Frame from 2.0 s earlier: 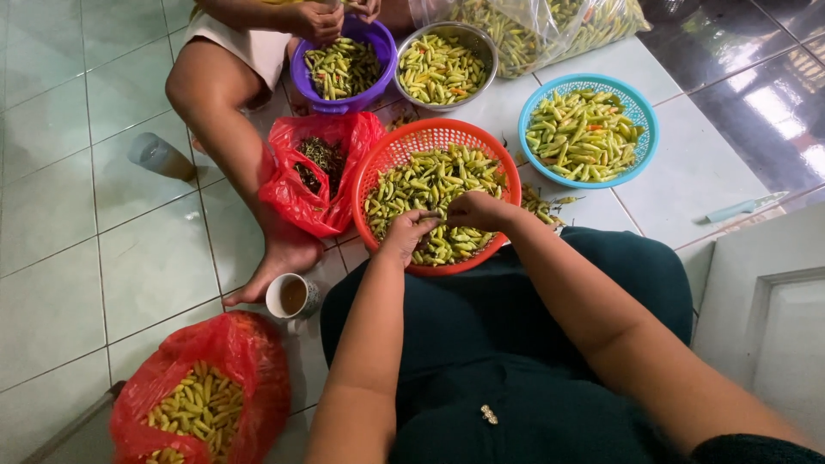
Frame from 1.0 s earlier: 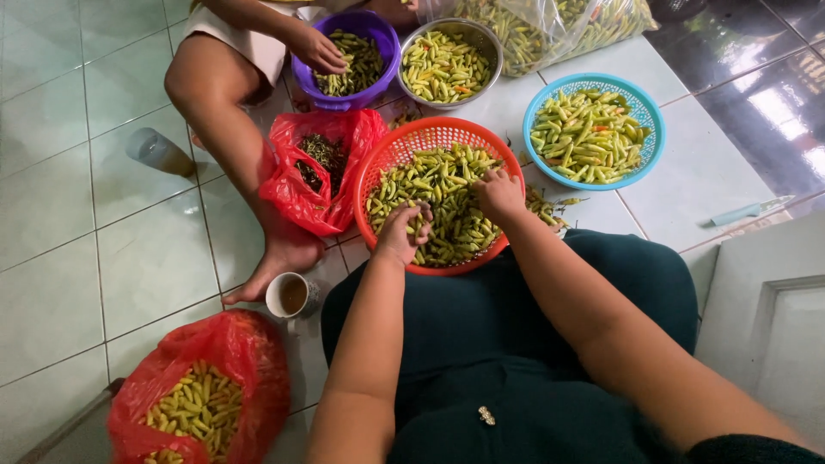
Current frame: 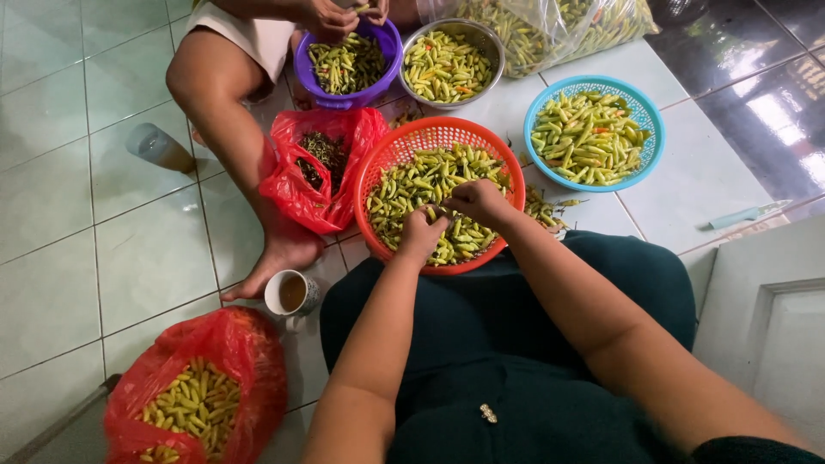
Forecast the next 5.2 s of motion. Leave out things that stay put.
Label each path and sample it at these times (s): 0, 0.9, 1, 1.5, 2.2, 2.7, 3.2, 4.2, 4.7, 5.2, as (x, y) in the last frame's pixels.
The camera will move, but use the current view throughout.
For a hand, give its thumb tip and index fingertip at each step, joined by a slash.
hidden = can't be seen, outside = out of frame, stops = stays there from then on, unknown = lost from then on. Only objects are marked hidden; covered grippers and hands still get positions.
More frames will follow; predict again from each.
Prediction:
handful of green chilies: (433, 215) (426, 220) (426, 219) (426, 215) (425, 218) (422, 219) (422, 227) stops
left hand: (448, 216)/(446, 217) (437, 206)/(435, 211) (436, 208)/(434, 210) (443, 216)/(437, 213) (431, 206)/(435, 196) (431, 213)/(429, 208) (440, 214)/(436, 213) (433, 210)/(433, 207) stops
right hand: (447, 206)/(464, 210) (468, 204)/(476, 194) (467, 199)/(472, 190) (438, 209)/(442, 209) (475, 215)/(483, 211) (445, 210)/(448, 201) (440, 206)/(443, 206) (449, 193)/(444, 193) (455, 214)/(458, 202) (447, 212)/(453, 206)

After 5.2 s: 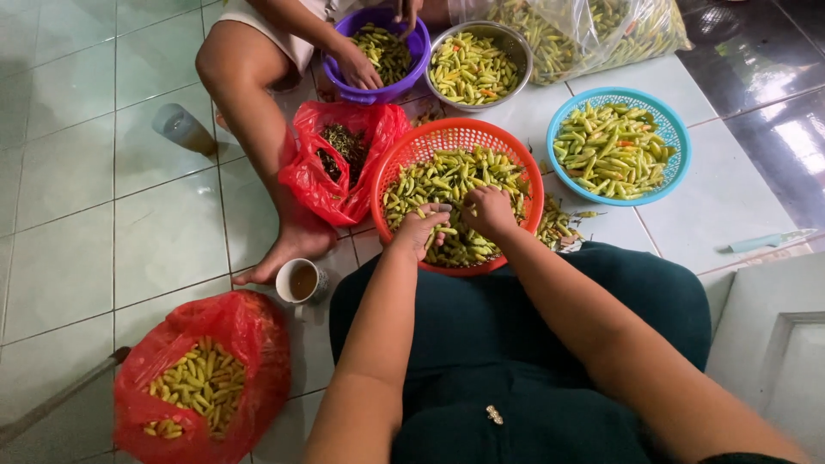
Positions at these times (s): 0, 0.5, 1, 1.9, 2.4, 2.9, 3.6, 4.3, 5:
handful of green chilies: (437, 227) (432, 218) (430, 224) (429, 224) (428, 221) (419, 213) hidden hidden hidden
left hand: (449, 214)/(445, 208) (448, 213)/(444, 209) (439, 207)/(435, 203) (446, 209)/(441, 207) (444, 208)/(437, 204) (430, 203)/(425, 202) (600, 72)/(584, 101) (494, 110)/(514, 116) (311, 248)/(293, 244)
right hand: (462, 212)/(468, 206) (456, 207)/(451, 200) (463, 219)/(471, 211) (452, 214)/(454, 206) (455, 211)/(455, 209) (482, 205)/(481, 190) (751, 123)/(749, 120) (547, 156)/(542, 143) (652, 214)/(653, 188)

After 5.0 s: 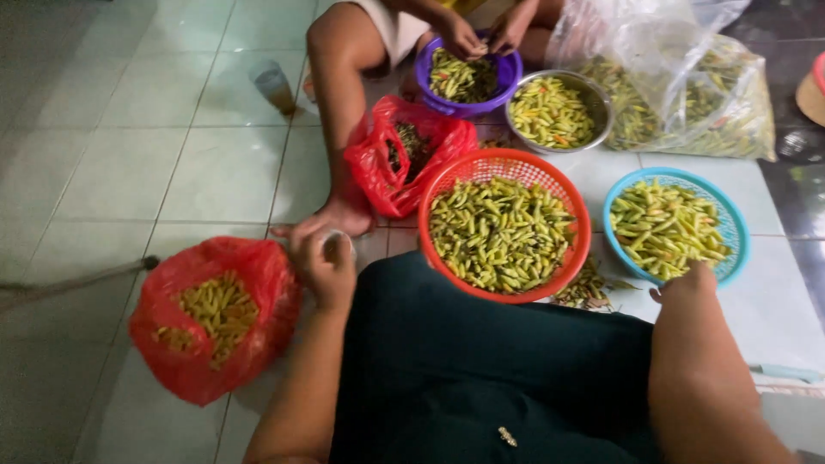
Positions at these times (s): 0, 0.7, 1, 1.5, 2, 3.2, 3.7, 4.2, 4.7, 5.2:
blue plastic colander basket: (675, 228) (658, 189) (603, 141) (240, 211) (171, 273) (196, 266) (192, 263) (193, 267) (191, 270) (205, 271)
red plastic bag of yellow-green chilies: (215, 317) (210, 303) (210, 303) (196, 342) (254, 333) (255, 318) (244, 335) (254, 335) (276, 328) (259, 320)
left hand: (347, 235)/(333, 226) (227, 318)/(207, 330) (157, 322)/(158, 320) (138, 357)/(130, 342) (182, 351)/(137, 349) (193, 342)/(156, 334) (178, 334)/(144, 335) (176, 350)/(176, 341) (189, 343)/(179, 349) (188, 344)/(177, 348)
right hand: (684, 312)/(693, 287) (649, 223)/(639, 212) (640, 208)/(628, 197) (313, 247)/(319, 233) (256, 275)/(260, 269) (258, 234)/(270, 220) (275, 239)/(276, 226) (269, 236)/(266, 223) (265, 263)/(264, 229) (284, 245)/(285, 227)

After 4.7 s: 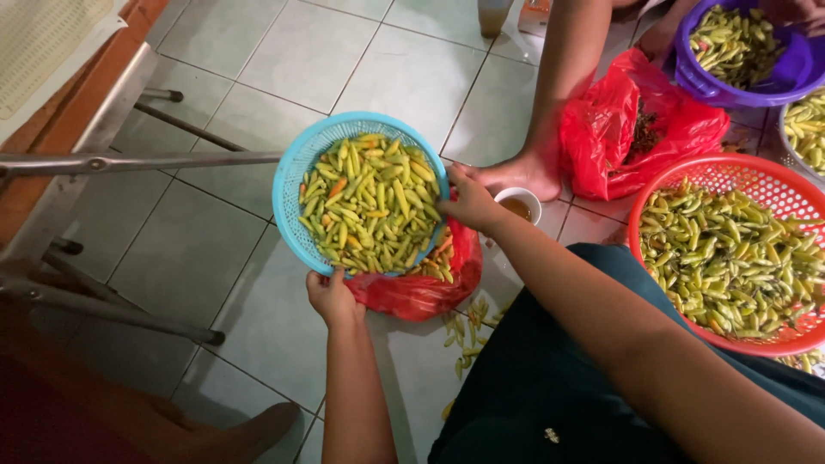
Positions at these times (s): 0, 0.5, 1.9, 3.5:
blue plastic colander basket: (361, 196) (367, 199) (385, 220) (509, 104)
red plastic bag of yellow-green chilies: (419, 277) (419, 268) (407, 272) (383, 239)
left hand: (334, 264)/(324, 267) (335, 266)/(324, 266) (339, 288)/(290, 262) (181, 226)/(216, 207)
right hand: (434, 210)/(438, 173) (470, 199)/(469, 179) (450, 192)/(449, 179) (568, 165)/(562, 169)

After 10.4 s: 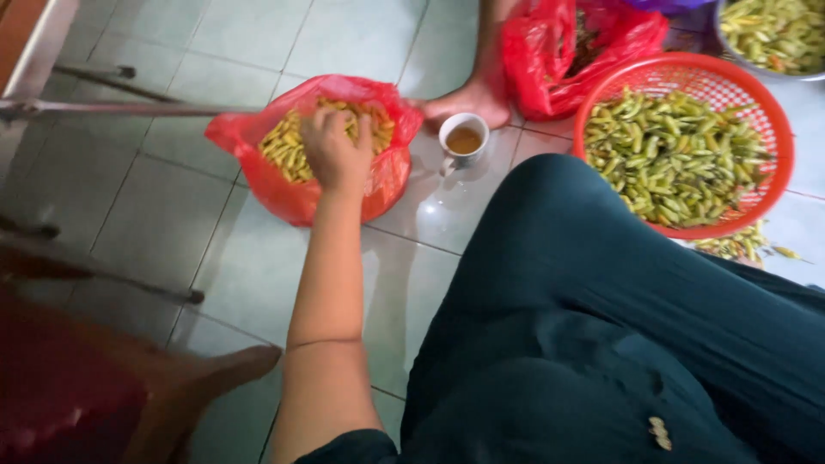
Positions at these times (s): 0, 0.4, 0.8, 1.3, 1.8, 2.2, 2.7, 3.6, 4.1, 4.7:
red plastic bag of yellow-green chilies: (322, 148) (265, 165) (280, 179) (305, 184) (275, 182) stops
left hand: (369, 117)/(353, 117) (343, 113)/(344, 110) (272, 132)/(268, 111) (312, 167)/(288, 160) (342, 195)/(270, 153) (365, 137)/(366, 133) (624, 145)/(620, 134) (616, 143)/(613, 132) (631, 146)/(626, 151) (625, 133)/(622, 148)

